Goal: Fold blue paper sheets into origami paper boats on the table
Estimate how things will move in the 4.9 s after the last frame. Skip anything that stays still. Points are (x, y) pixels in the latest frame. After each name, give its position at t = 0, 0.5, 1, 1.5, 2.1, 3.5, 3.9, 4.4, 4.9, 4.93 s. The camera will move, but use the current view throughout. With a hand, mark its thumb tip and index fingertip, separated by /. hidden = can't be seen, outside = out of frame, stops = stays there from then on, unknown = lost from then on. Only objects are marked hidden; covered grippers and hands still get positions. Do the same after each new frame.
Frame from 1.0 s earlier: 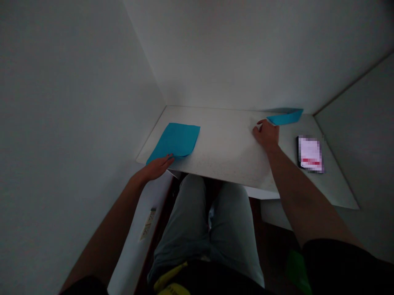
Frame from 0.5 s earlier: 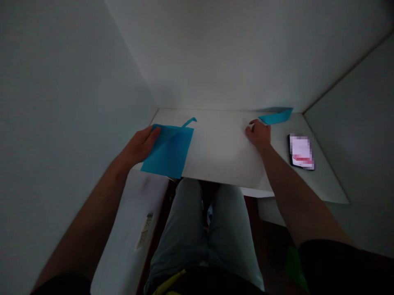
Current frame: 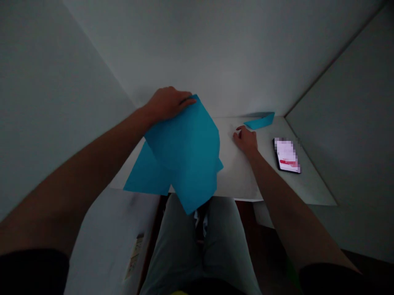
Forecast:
blue paper sheet: (188, 152) (212, 168) (214, 163) (215, 144) (211, 149) (212, 151) (212, 147) (215, 147) stops
left hand: (195, 103)/(184, 106) (221, 135)/(216, 134) (225, 126)/(220, 127) (201, 129)/(197, 126) (198, 129)/(197, 134) (206, 142)/(205, 136) (207, 141)/(206, 132) (207, 142)/(207, 129) (210, 144)/(212, 141) (210, 144)/(212, 140)
right hand: (235, 134)/(235, 131) (230, 131)/(230, 138) (223, 139)/(231, 142) (234, 130)/(239, 134) (236, 132)/(233, 136) (226, 137)/(231, 139) (223, 134)/(224, 140) (226, 140)/(227, 138) (221, 138)/(218, 139) (221, 139)/(217, 140)

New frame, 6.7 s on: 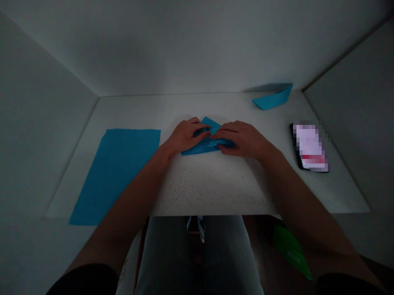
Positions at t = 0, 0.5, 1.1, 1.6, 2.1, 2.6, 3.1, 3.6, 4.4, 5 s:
blue paper sheet: (207, 138) (212, 136) (213, 133) (212, 132) (212, 135) (214, 129) (224, 136) (220, 134) (218, 138) (216, 133)
left hand: (209, 134)/(210, 129) (210, 140)/(210, 133) (203, 144)/(206, 133) (201, 133)/(203, 125) (201, 142)/(195, 126) (202, 128)/(197, 123) (211, 149)/(209, 149) (202, 143)/(203, 129) (198, 138)/(193, 125) (198, 125)/(192, 117)
right hand: (220, 145)/(211, 139) (226, 137)/(217, 127) (237, 132)/(234, 133) (225, 132)/(221, 130) (226, 134)/(230, 125) (230, 129)/(228, 119) (242, 128)/(235, 126) (239, 131)/(234, 127) (236, 139)/(234, 123) (235, 133)/(235, 121)

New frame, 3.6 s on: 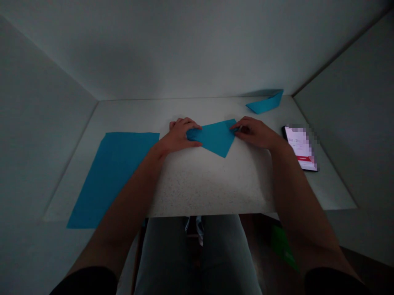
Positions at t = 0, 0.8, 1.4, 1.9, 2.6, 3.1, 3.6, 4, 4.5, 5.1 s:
blue paper sheet: (217, 137) (215, 140) (213, 135) (212, 131) (219, 112) (216, 113) (214, 110) (215, 112) (217, 115) (216, 123)
left hand: (200, 145)/(201, 132) (195, 141)/(191, 128) (196, 128)/(190, 120) (193, 123)/(189, 119) (196, 122)/(193, 122) (199, 126)/(190, 122) (196, 126)/(193, 122) (194, 122)/(193, 117) (192, 121)/(193, 121) (195, 128)/(191, 131)
right hand: (235, 134)/(230, 129) (232, 141)/(230, 126) (230, 135)/(231, 124) (233, 126)/(234, 121) (239, 116)/(243, 118) (239, 114)/(243, 112) (236, 118)/(237, 113) (237, 115)/(236, 111) (236, 116)/(236, 110) (232, 120)/(233, 113)

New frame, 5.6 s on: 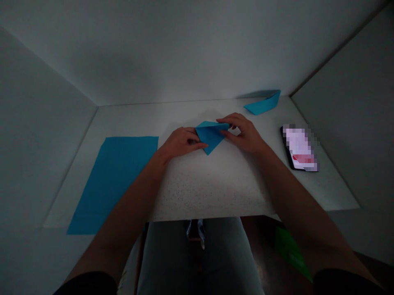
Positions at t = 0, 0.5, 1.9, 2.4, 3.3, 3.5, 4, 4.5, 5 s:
blue paper sheet: (211, 135) (208, 138) (214, 129) (212, 127) (208, 135) (207, 135) (206, 134) (206, 131) (208, 129)
left hand: (206, 146)/(197, 147) (198, 140)/(196, 137) (202, 138)/(202, 124) (201, 135)/(198, 123) (209, 146)/(202, 138) (208, 146)/(201, 130) (196, 134)/(203, 126) (202, 133)/(198, 122) (198, 122)/(193, 125)
right hand: (221, 132)/(215, 122) (220, 140)/(217, 138) (227, 123)/(229, 119) (222, 129)/(221, 118) (210, 144)/(208, 121) (209, 142)/(206, 121) (215, 134)/(209, 123) (217, 129)/(214, 126) (217, 125)/(222, 128)

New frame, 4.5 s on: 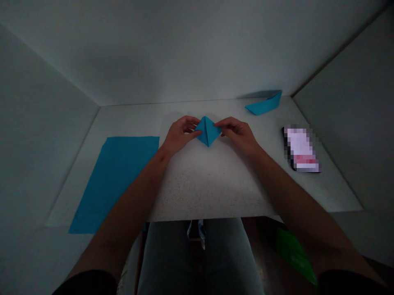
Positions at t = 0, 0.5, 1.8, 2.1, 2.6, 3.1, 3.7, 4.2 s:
blue paper sheet: (207, 131) (209, 130) (207, 130) (206, 125) (197, 125) (222, 95) (281, 118) (282, 118)
left hand: (203, 133)/(199, 123) (200, 123)/(194, 125) (206, 132)/(199, 133) (186, 111)/(188, 120) (169, 103)/(178, 113) (158, 100)/(176, 111) (179, 111)/(188, 118) (159, 145)/(158, 135)
right hand: (218, 129)/(215, 127) (218, 125)/(223, 129) (214, 137)/(219, 134) (216, 130)/(221, 136) (215, 138)/(210, 128) (234, 123)/(227, 118) (252, 131)/(259, 121) (253, 129)/(254, 125)

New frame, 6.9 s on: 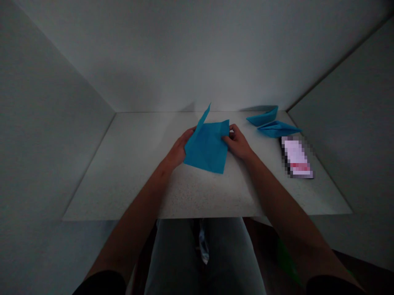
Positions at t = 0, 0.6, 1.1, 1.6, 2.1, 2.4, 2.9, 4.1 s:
blue paper sheet: (206, 146) (195, 151) (205, 161) (206, 154) (207, 155) (208, 154) (207, 156) (209, 151)
left hand: (192, 130)/(202, 130) (193, 143)/(188, 135) (204, 158)/(215, 152) (194, 145)/(186, 129) (206, 159)/(206, 143) (207, 159)/(205, 142) (207, 159)/(204, 139) (205, 164)/(205, 152)
right hand: (220, 135)/(227, 134) (220, 132)/(227, 139) (215, 140)/(214, 138) (218, 138)/(218, 137) (220, 135)/(226, 138) (229, 125)/(222, 137) (212, 153)/(211, 148) (214, 150)/(213, 144)

